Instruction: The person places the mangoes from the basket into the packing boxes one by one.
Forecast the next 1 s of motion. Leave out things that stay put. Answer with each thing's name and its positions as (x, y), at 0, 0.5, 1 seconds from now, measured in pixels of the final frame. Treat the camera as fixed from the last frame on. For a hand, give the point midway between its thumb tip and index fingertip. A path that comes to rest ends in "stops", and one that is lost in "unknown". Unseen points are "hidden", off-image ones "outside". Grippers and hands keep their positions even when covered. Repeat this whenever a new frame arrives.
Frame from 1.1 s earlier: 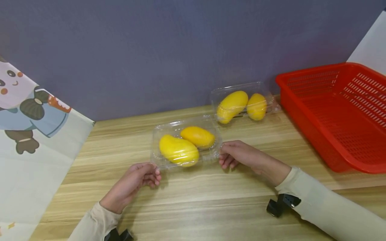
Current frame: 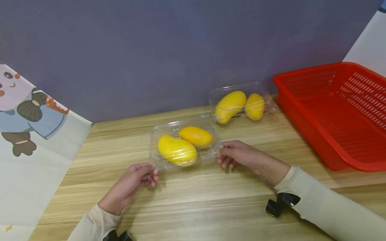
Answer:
clear plastic box with two mangoes: (185, 143) (181, 138) (180, 129)
left hand: (157, 172) (153, 163) (154, 152)
right hand: (219, 157) (215, 149) (212, 140)

